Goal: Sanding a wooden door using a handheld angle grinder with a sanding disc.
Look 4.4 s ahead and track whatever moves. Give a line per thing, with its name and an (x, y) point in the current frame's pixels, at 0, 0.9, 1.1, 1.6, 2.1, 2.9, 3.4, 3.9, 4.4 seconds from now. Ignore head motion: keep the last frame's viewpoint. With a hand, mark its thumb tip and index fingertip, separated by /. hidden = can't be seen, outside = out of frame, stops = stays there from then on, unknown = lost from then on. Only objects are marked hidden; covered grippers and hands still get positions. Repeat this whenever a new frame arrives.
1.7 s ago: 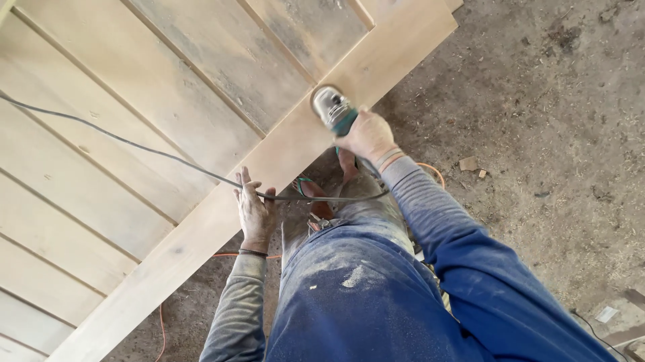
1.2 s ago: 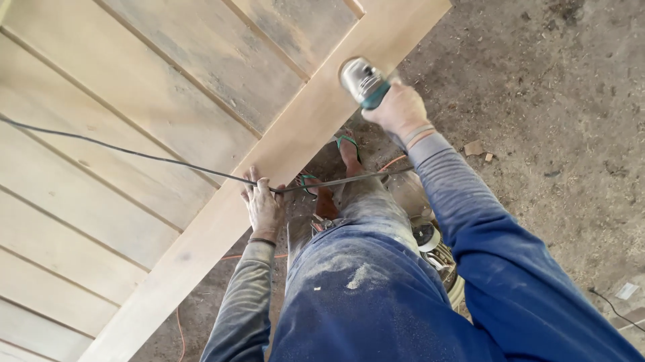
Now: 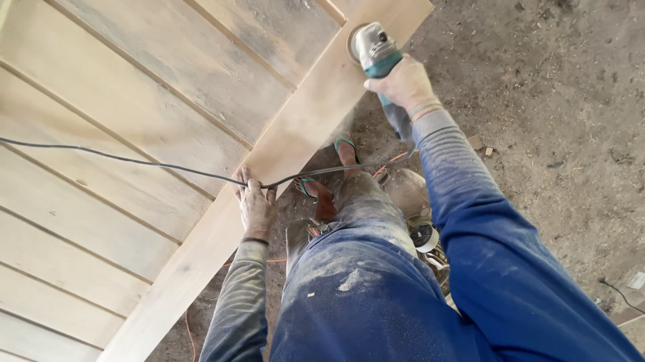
teal and silver corded angle grinder: (383, 65) (423, 55) (421, 59) (367, 109) (310, 170) (347, 91) (414, 9) (337, 78) (272, 150)
left hand: (274, 187)/(260, 186) (274, 201)/(260, 196) (274, 201)/(260, 197) (267, 211)/(258, 203) (260, 227)/(248, 224) (278, 188)/(257, 178) (278, 173)/(262, 169) (274, 179)/(258, 177) (252, 223)/(236, 221)
right hand: (369, 83)/(389, 69) (405, 47)/(432, 43) (400, 51)/(423, 47) (355, 128)/(378, 113) (310, 192)/(332, 168) (341, 115)/(365, 94) (396, 15)/(414, 6) (328, 98)/(355, 75) (273, 171)/(292, 146)

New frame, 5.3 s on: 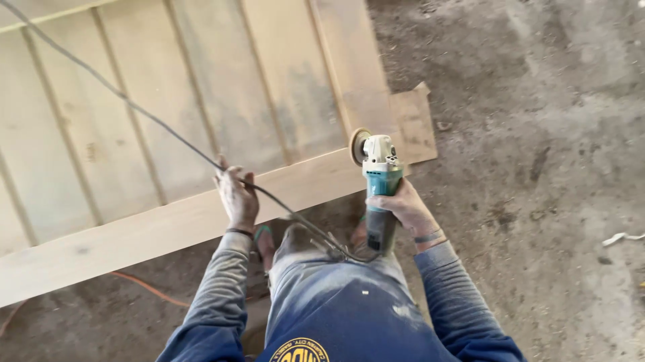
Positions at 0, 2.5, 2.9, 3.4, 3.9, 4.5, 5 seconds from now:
teal and silver corded angle grinder: (381, 181) outside outside (201, 110) (162, 177) (190, 178) (224, 159)
left hand: (250, 171)/(240, 167) (396, 72)/(375, 96) outside/(334, 28) (241, 63)/(226, 122) (189, 136)/(184, 185) (214, 140)/(211, 185) (246, 111)/(245, 159)
right hand: (371, 200)/(369, 176) outside outside (216, 115)/(211, 99) (177, 184)/(172, 160) (206, 185)/(197, 161) (240, 163)/(228, 140)

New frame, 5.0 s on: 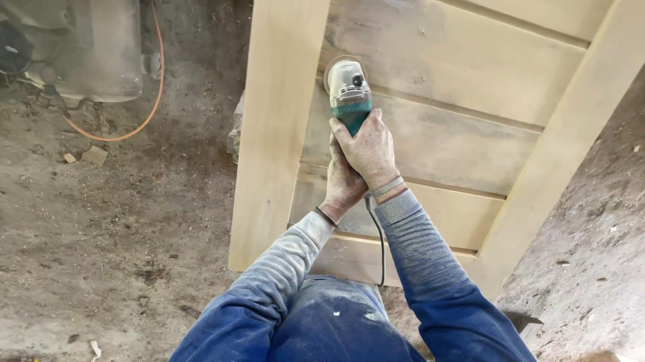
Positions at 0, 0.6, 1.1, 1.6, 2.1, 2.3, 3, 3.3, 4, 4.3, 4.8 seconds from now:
teal and silver corded angle grinder: (350, 103) (445, 126) (509, 143) (555, 92) (546, 135) (534, 148) (434, 106) (370, 95) (491, 138) (541, 137) (522, 112)
left hand: (384, 166)/(336, 125) (466, 190)/(427, 143) (510, 205)/(480, 148) (549, 144)/(543, 79) (532, 194)/(521, 130) (515, 205)/(505, 141) (441, 175)/(411, 124) (408, 160)/(367, 128) (501, 197)/(468, 155) (531, 197)/(509, 138) (514, 181)/(491, 119)
right hand: (334, 122)/(367, 119) (427, 140)/(451, 140) (488, 150)/(503, 157) (555, 78)/(555, 89) (526, 134)/(531, 147) (511, 145)/(521, 159) (411, 121)/(438, 122) (367, 124)/(397, 108) (470, 151)/(495, 151) (516, 139)/(532, 147) (495, 121)/(512, 122)

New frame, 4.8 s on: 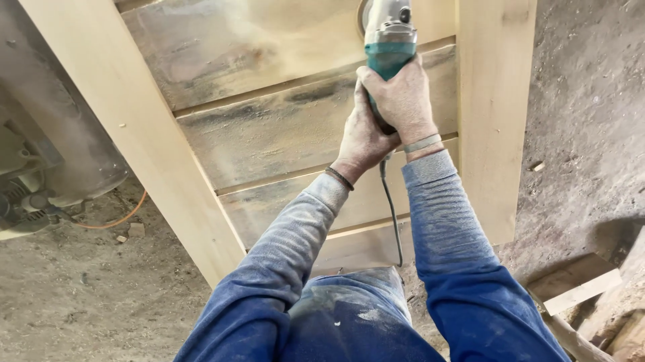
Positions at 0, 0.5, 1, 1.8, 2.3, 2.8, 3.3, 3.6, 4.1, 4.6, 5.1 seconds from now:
teal and silver corded angle grinder: (389, 45) (306, 68) (226, 80) (433, 41) (366, 32) (224, 57) (346, 19) (394, 17) outside outside (283, 38)
left hand: (414, 130)/(361, 71) (352, 140)/(299, 100) (294, 126)/(267, 114) (459, 114)/(404, 60) (403, 112)/(343, 58) (306, 108)/(249, 90) (405, 87)/(343, 58) (438, 91)/(374, 47) (448, 66)/outside (373, 72)/(309, 26) (353, 94)/(298, 68)
right hand: (364, 72)/(399, 57) (289, 99)/(327, 79) (234, 117)/(260, 81) (407, 59)/(444, 49) (344, 58)/(382, 41) (228, 93)/(261, 59) (334, 57)/(371, 25) (375, 48)/(413, 27) outside (307, 22)/(347, 3) (277, 65)/(299, 43)

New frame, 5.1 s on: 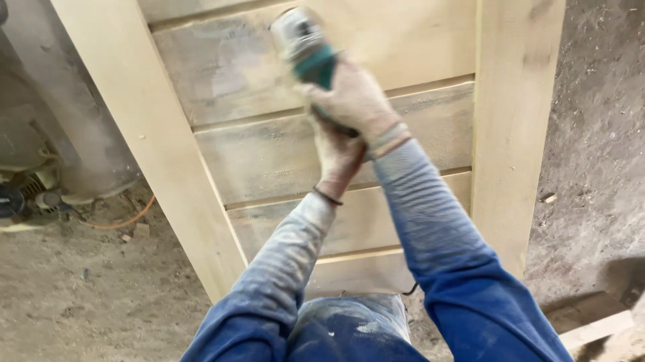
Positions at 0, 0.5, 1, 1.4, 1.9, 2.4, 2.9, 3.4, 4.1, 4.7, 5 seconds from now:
teal and silver corded angle grinder: (310, 58) (367, 32) (226, 51) (181, 64) (255, 50) (322, 48) (188, 81) (233, 91) (294, 77) (210, 121) (244, 110)
left hand: (376, 118)/(322, 88) (393, 119)/(337, 54) (279, 121)/(218, 82) (245, 118)/(179, 92) (308, 119)/(245, 81) (343, 134)/(294, 68) (251, 139)/(190, 110) (290, 146)/(228, 119) (321, 156)/(272, 99) (264, 175)/(210, 146) (295, 173)/(236, 136)
right hand: (303, 85)/(326, 64) (347, 44)/(371, 39) (212, 73)/(249, 55) (172, 86)/(213, 62) (241, 73)/(281, 56) (301, 58)/(326, 58) (180, 103)/(220, 82) (223, 116)/(260, 94) (282, 99)/(299, 85) (198, 145)/(235, 122) (232, 134)/(272, 114)

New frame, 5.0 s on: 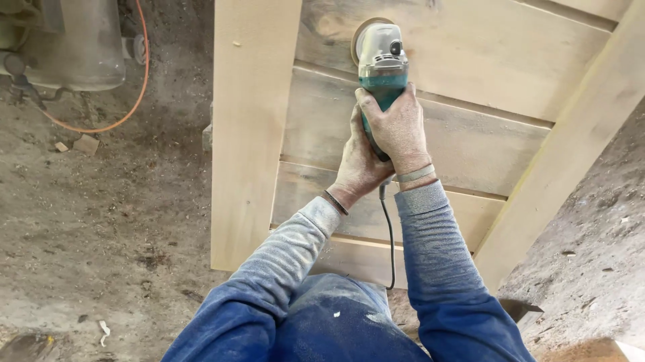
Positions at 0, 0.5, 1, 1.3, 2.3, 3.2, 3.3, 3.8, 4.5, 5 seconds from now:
teal and silver corded angle grinder: (383, 75) (474, 106) (343, 45) (418, 62) (441, 107) (357, 104) (381, 110) (482, 140) (518, 147) (391, 116)
left hand: (411, 156)/(358, 97) (452, 177)/(429, 104) (391, 127)/(338, 76) (446, 141)/(400, 88) (444, 183)/(413, 113) (395, 170)/(348, 131) (413, 179)/(369, 135) (485, 211)/(454, 149) (502, 212)/(486, 143) (409, 190)/(365, 132)
right hand: (361, 94)/(395, 90) (454, 107)/(465, 108) (330, 66)/(362, 58) (397, 80)/(423, 72) (421, 116)/(439, 113) (341, 126)/(376, 117) (364, 131)/(397, 123) (463, 147)/(480, 148) (503, 145)/(511, 146) (372, 129)/(396, 123)

